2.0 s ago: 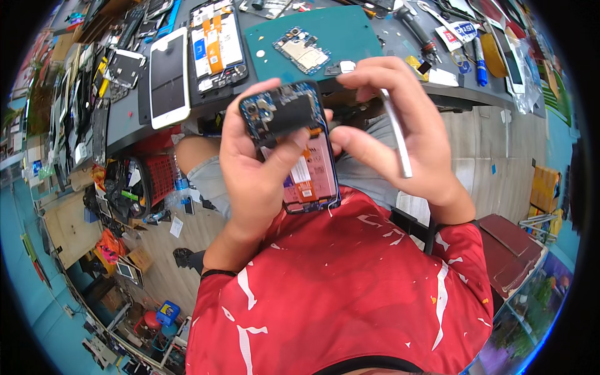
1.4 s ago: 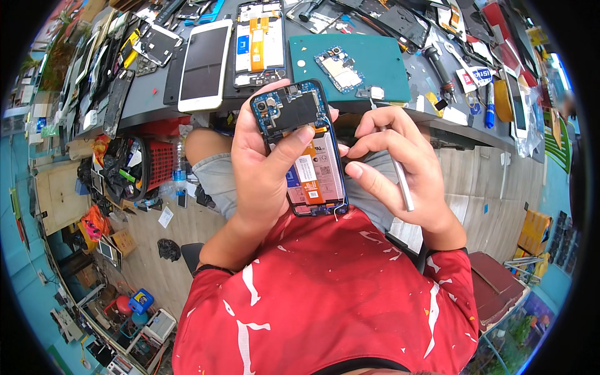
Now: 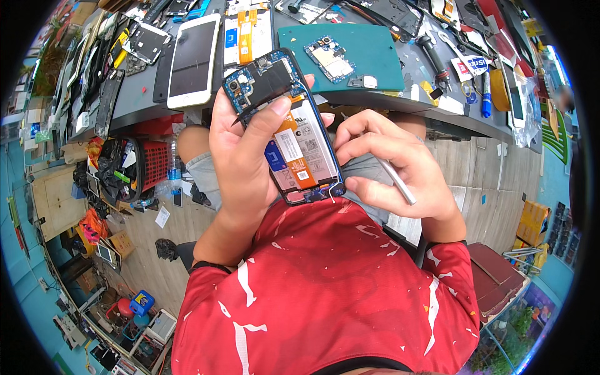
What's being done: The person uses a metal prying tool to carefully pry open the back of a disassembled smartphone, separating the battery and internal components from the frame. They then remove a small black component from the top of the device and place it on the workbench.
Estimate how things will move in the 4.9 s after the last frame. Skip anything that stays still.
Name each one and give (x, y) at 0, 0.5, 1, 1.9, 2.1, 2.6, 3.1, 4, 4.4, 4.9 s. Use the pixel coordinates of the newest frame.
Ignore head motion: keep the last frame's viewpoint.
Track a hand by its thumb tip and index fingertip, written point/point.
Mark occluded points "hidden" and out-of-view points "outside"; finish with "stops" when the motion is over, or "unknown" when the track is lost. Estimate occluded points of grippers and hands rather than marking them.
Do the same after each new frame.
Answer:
opened smartphone with exposed battery: (289, 129) (290, 121) (305, 95) (306, 98) (307, 98) (305, 98) (305, 98) (300, 97) (300, 97) (303, 102)
thin silver metal prying tool: (383, 164) (385, 157) (399, 142) (393, 147) (392, 147) (392, 147) (394, 147) (405, 148) (408, 149) (392, 152)
left hand: (277, 98)/(277, 68) (280, 92)/(279, 58) (329, 178)/(304, 61) (338, 174)/(302, 69) (339, 175)/(304, 71) (336, 167)/(303, 71) (330, 167)/(302, 69) (329, 163)/(301, 70) (324, 161)/(297, 67) (322, 162)/(300, 74)
right hand: (354, 186)/(344, 163) (350, 180)/(349, 160) (365, 155)/(361, 145) (346, 170)/(359, 144) (345, 170)/(361, 145) (344, 171)/(361, 146) (347, 169)/(361, 145) (360, 166)/(367, 144) (364, 163)/(369, 145) (362, 170)/(352, 152)

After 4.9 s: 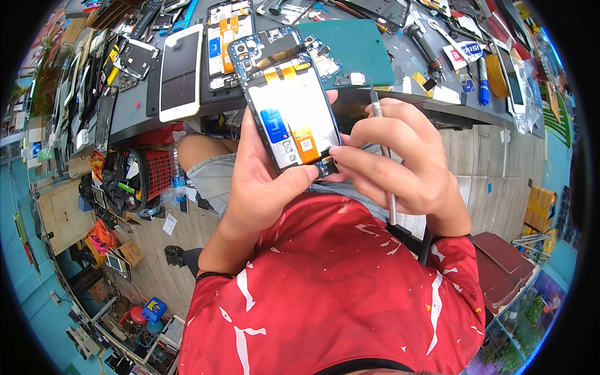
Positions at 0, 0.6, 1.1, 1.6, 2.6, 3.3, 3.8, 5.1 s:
opened smartphone with exposed battery: (288, 106) (295, 112) (301, 114) stops
thin silver metal prying tool: (384, 150) (373, 155) (369, 159) (366, 165) (361, 169) (357, 169) (367, 164) (373, 155)
left hand: (311, 165)/(283, 78) (306, 167)/(291, 84) (311, 176)/(300, 89) (309, 176)/(300, 91) (306, 175)/(300, 93) (303, 173)/(298, 93) (308, 168)/(296, 92) (311, 176)/(290, 92)
right hand: (355, 170)/(341, 153) (354, 180)/(341, 156) (354, 181)/(339, 158) (357, 184)/(352, 166) (352, 187)/(349, 166) (350, 185)/(345, 165) (351, 183)/(338, 160) (348, 176)/(347, 161)

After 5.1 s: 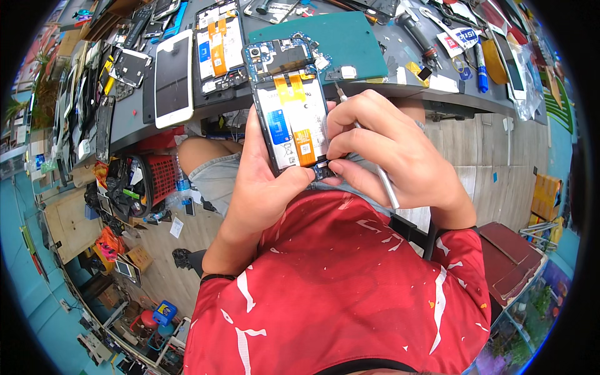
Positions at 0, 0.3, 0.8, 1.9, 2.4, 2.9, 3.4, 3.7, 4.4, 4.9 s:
opened smartphone with exposed battery: (292, 110) (290, 105) (288, 105) (276, 106) (274, 114) (249, 129) (245, 134) (255, 131) (261, 128) (262, 127)
thin silver metal prying tool: (368, 145) (369, 139) (369, 144) (367, 156) (366, 164) (389, 167) (374, 158) (379, 157) (379, 153) (378, 151)
left hand: (306, 170)/(282, 87) (308, 167)/(281, 84) (309, 165)/(281, 83) (299, 166)/(279, 82) (297, 174)/(274, 87) (292, 187)/(235, 107) (303, 198)/(237, 109) (312, 201)/(244, 108) (310, 192)/(250, 104) (318, 194)/(256, 102)
right hand: (345, 168)/(342, 153) (345, 163)/(343, 147) (344, 174)/(336, 151) (341, 171)/(329, 158) (341, 174)/(330, 167) (341, 182)/(333, 167) (329, 178)/(328, 164) (333, 175)/(333, 161) (338, 166)/(334, 158) (335, 172)/(332, 159)

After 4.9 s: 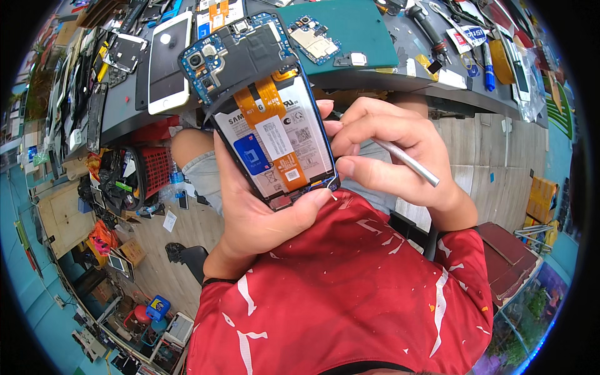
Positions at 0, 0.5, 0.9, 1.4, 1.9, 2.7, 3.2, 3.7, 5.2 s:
opened smartphone with exposed battery: (264, 116) (265, 115) (267, 115) (268, 116) (269, 116) (269, 115) (266, 111) (266, 106) (241, 106)
thin silver metal prying tool: (390, 146) (385, 146) (383, 146) (382, 144) (382, 144) (382, 142) (381, 140) (376, 140) (365, 158)
left hand: (325, 192)/(259, 89) (302, 189)/(252, 87) (321, 189)/(263, 92) (301, 168)/(264, 90) (304, 173)/(266, 92) (318, 179)/(257, 86) (319, 182)/(256, 82) (316, 174)/(267, 92) (297, 160)/(246, 99)
right hand: (343, 168)/(340, 154) (334, 178)/(338, 154) (330, 181)/(339, 154) (333, 174)/(342, 151) (331, 176)/(338, 153) (333, 164)/(331, 157) (330, 163)/(328, 150) (326, 158)/(328, 148) (323, 185)/(323, 167)

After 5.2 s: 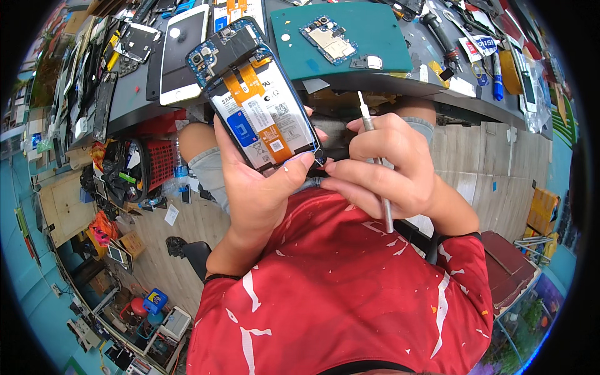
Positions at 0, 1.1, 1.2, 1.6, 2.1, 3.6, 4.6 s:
opened smartphone with exposed battery: (257, 101) (261, 101) (262, 101) (262, 101) (263, 100) (280, 107) (294, 114)
thin silver metal prying tool: (377, 159) (376, 161) (377, 161) (381, 159) (378, 160) (400, 143) (398, 142)
left hand: (310, 158)/(262, 95) (312, 161)/(267, 90) (312, 161)/(268, 90) (313, 160)/(268, 91) (314, 160)/(271, 93) (322, 171)/(275, 97) (328, 178)/(272, 102)
right hand: (334, 184)/(336, 166) (336, 172)/(329, 161) (337, 172)/(330, 161) (339, 168)/(338, 156) (336, 169)/(332, 159) (348, 151)/(345, 138) (357, 157)/(356, 144)

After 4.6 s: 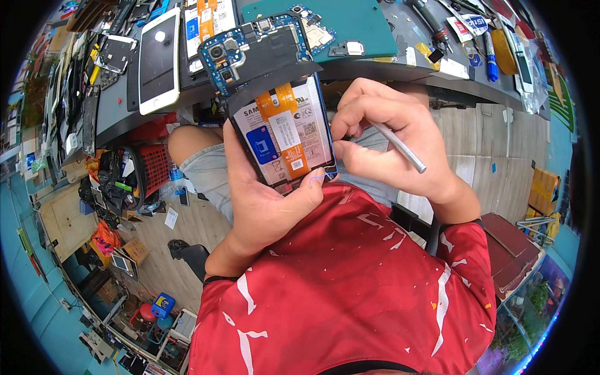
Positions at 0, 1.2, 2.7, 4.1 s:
opened smartphone with exposed battery: (273, 111) (265, 107) (252, 103) (239, 104)
thin silver metal prying tool: (386, 132) (377, 133) (360, 133) (365, 137)
left hand: (315, 175)/(249, 101) (313, 168)/(248, 96) (306, 159)/(231, 98) (301, 154)/(239, 98)
right hand: (343, 151)/(342, 137) (338, 155)/(335, 135) (322, 154)/(315, 131) (318, 168)/(317, 119)

